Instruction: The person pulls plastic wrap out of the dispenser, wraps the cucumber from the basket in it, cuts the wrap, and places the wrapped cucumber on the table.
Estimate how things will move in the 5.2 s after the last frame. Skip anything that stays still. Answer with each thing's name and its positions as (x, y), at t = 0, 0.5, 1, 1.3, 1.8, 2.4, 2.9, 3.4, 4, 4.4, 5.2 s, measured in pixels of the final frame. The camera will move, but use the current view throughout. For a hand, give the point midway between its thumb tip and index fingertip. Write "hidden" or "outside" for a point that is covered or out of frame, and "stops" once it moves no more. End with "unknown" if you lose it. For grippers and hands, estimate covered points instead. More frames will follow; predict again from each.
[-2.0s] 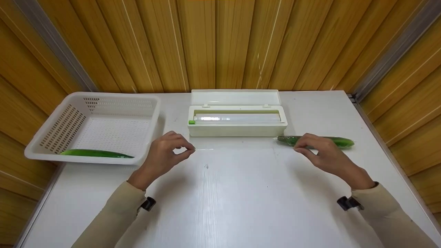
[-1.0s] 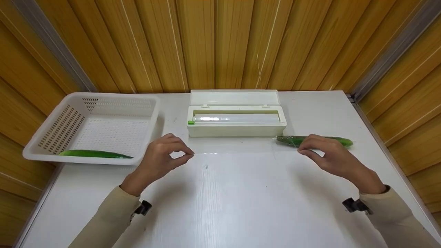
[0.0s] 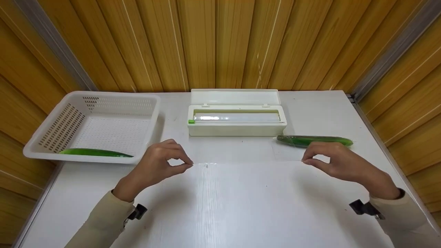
clear plastic wrap sheet: (243, 143) (243, 148) (242, 153) (242, 154) (242, 156) (243, 157) (242, 159) stops
left hand: (194, 168) (195, 177) (196, 184) (196, 186) (197, 191) (198, 196) (197, 199) (199, 199) (199, 200) (200, 200) (202, 197)
right hand: (307, 167) (306, 175) (301, 184) (301, 186) (301, 189) (300, 193) (298, 197) (294, 197) (293, 199) (291, 199) (288, 194)

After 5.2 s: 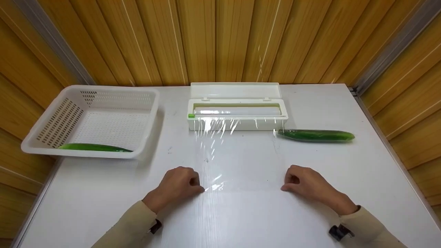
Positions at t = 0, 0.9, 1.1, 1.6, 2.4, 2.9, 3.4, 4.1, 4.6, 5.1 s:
left hand: (203, 191) (202, 192) (202, 192) (201, 192) (195, 171) (182, 155) (151, 137) (116, 144) (107, 150) (113, 148)
right hand: (288, 189) (283, 181) stops

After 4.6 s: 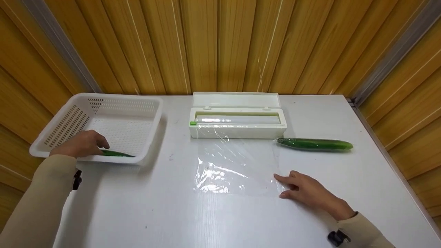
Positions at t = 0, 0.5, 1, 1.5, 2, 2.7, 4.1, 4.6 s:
green cucumber: (99, 152) (101, 151) (103, 148) (106, 141) (107, 135) (112, 123) (158, 125) (169, 128)
left hand: (111, 155) (117, 154) (121, 151) (123, 143) (123, 137) (125, 125) (173, 127) (183, 131)

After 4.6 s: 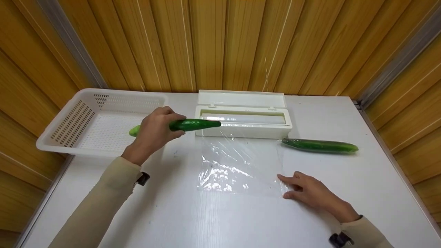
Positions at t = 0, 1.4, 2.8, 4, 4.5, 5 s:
green cucumber: (175, 125) (213, 144) (242, 163) (241, 169) stops
left hand: (188, 129) (226, 147) (253, 166) (253, 173) stops

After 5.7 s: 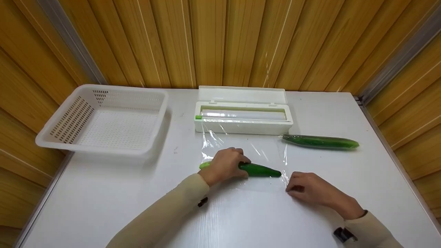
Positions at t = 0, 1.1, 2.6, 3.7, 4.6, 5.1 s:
left hand: (253, 172) (254, 172) (253, 171) (240, 165) (209, 189) (207, 175)
right hand: (291, 196) (294, 176) (283, 176) stops

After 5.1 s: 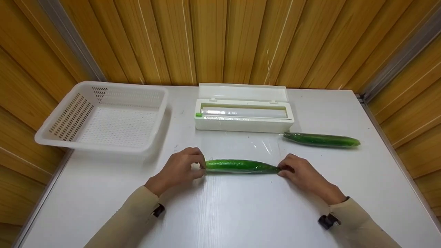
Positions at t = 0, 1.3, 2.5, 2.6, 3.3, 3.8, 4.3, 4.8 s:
green cucumber: (240, 165) (240, 165) (240, 165) (240, 165) (240, 162) (241, 158) (240, 157) (240, 155)
left hand: (207, 173) (208, 159) (213, 166) (213, 169) (212, 164) (212, 160) (210, 161) (209, 156)
right hand: (281, 175) (281, 175) (281, 175) (281, 174) (282, 171) (283, 164) stops

